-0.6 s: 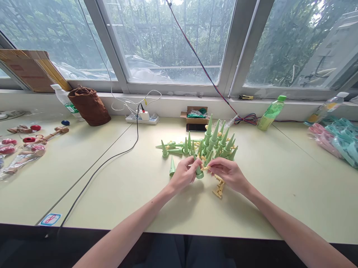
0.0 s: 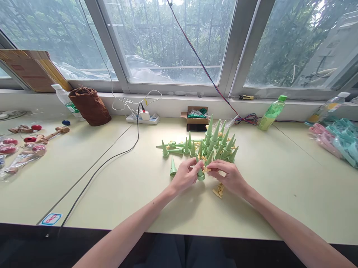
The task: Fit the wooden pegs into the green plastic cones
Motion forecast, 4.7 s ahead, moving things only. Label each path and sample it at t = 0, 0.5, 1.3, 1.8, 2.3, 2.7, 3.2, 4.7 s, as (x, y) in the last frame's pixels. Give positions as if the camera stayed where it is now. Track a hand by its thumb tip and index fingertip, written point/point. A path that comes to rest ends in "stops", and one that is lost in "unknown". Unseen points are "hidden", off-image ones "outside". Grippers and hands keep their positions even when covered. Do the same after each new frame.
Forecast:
right hand: (209, 171)/(206, 170) (209, 171)/(206, 171) (210, 169)/(208, 174) (209, 172)/(208, 175) (209, 171)/(208, 172) (209, 171)/(209, 173) (208, 172)/(208, 170) (209, 170)/(210, 177)

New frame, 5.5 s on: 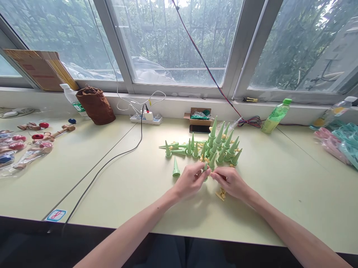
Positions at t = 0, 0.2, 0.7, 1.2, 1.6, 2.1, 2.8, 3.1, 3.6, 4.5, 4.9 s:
green plastic cone: (205, 170) (203, 171) (204, 171) (204, 170) (203, 169) (204, 170) (206, 172) (205, 173) (206, 174) (202, 170) (173, 150)
left hand: (210, 171)/(209, 176) (209, 166)/(205, 174) (210, 168)/(208, 174) (210, 166)/(209, 172) (211, 170)/(211, 171) (206, 177)/(210, 174) (208, 176)/(213, 175) (210, 176)/(213, 176) (210, 177)/(213, 178) (208, 173)/(207, 170) (181, 150)/(178, 154)
right hand: (212, 173)/(218, 184) (211, 173)/(212, 177) (212, 173)/(213, 178) (211, 173)/(212, 176) (212, 174)/(212, 176) (212, 174)/(215, 179) (213, 174)/(217, 180) (214, 173)/(218, 179) (214, 174)/(217, 180) (218, 166)/(223, 177) (216, 167)/(222, 178)

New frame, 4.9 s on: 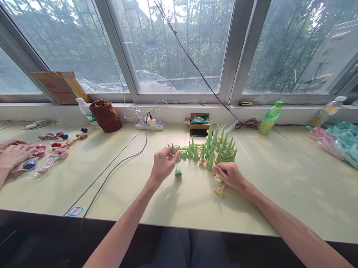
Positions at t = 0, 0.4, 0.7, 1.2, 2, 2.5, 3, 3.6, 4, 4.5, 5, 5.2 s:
green plastic cone: (178, 170) (178, 170) (178, 170) (180, 166) (201, 162) (204, 165) (204, 166) (201, 166) (204, 169) (203, 170) stops
left hand: (182, 152)/(179, 156) (174, 158)/(172, 162) (173, 158)/(170, 159) (183, 167)/(178, 169) (207, 163)/(204, 163) (209, 168)/(209, 167) (205, 160)/(206, 164) (206, 161)/(204, 164) (207, 162)/(206, 168) stops
right hand: (214, 166)/(220, 177) (216, 165)/(221, 176) (220, 160)/(222, 170) (215, 169)/(216, 170) (214, 170)/(215, 172) (215, 169)/(217, 172) (215, 167)/(214, 166) (215, 170)/(213, 167) (214, 171)/(211, 171) (213, 170)/(212, 171) (212, 171)/(213, 174) (211, 173)/(210, 170)

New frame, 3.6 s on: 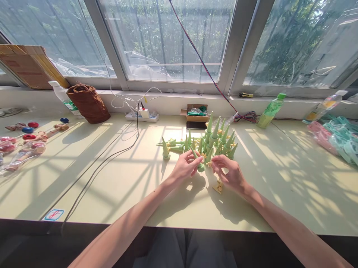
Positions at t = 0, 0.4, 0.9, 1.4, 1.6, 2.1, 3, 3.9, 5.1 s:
green plastic cone: (199, 162) (201, 166) (201, 166) (198, 166) (198, 165) (200, 165) (201, 164) (207, 169) (208, 159)
left hand: (204, 157)/(201, 159) (205, 158)/(204, 164) (205, 158)/(203, 163) (206, 160)/(204, 165) (206, 159)/(203, 164) (208, 162)/(206, 169) (208, 165)/(210, 166) (207, 160)/(206, 163) (200, 155)/(202, 178)
right hand: (213, 166)/(212, 163) (212, 167)/(209, 167) (211, 166)/(210, 167) (210, 166)/(211, 170) (208, 169)/(208, 166) (209, 168)/(212, 173) (209, 167)/(213, 175) (214, 163)/(214, 168) (216, 162)/(216, 166)

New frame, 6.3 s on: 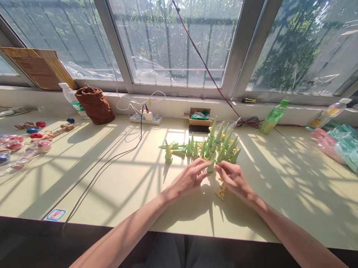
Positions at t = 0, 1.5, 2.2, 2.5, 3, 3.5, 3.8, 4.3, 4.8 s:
green plastic cone: (211, 167) (210, 175) (212, 170) (212, 170) (211, 168) (210, 174) (210, 169) (212, 168) (210, 172)
left hand: (210, 175)/(216, 167) (213, 172)/(208, 174) (208, 173)/(213, 166) (207, 173)/(213, 166) (206, 162)/(204, 175) (211, 168)/(205, 178) (213, 174)/(212, 175) (209, 173)/(214, 165) (210, 165)/(208, 181)

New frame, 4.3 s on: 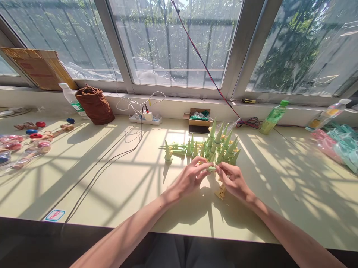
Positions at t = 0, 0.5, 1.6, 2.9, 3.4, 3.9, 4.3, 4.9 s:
left hand: (209, 173)/(214, 166) (210, 165)/(208, 182) (211, 175)/(212, 172) (209, 168)/(210, 182) (212, 179)/(214, 174) (210, 170)/(208, 169) (211, 166)/(210, 182) (214, 177)/(210, 174)

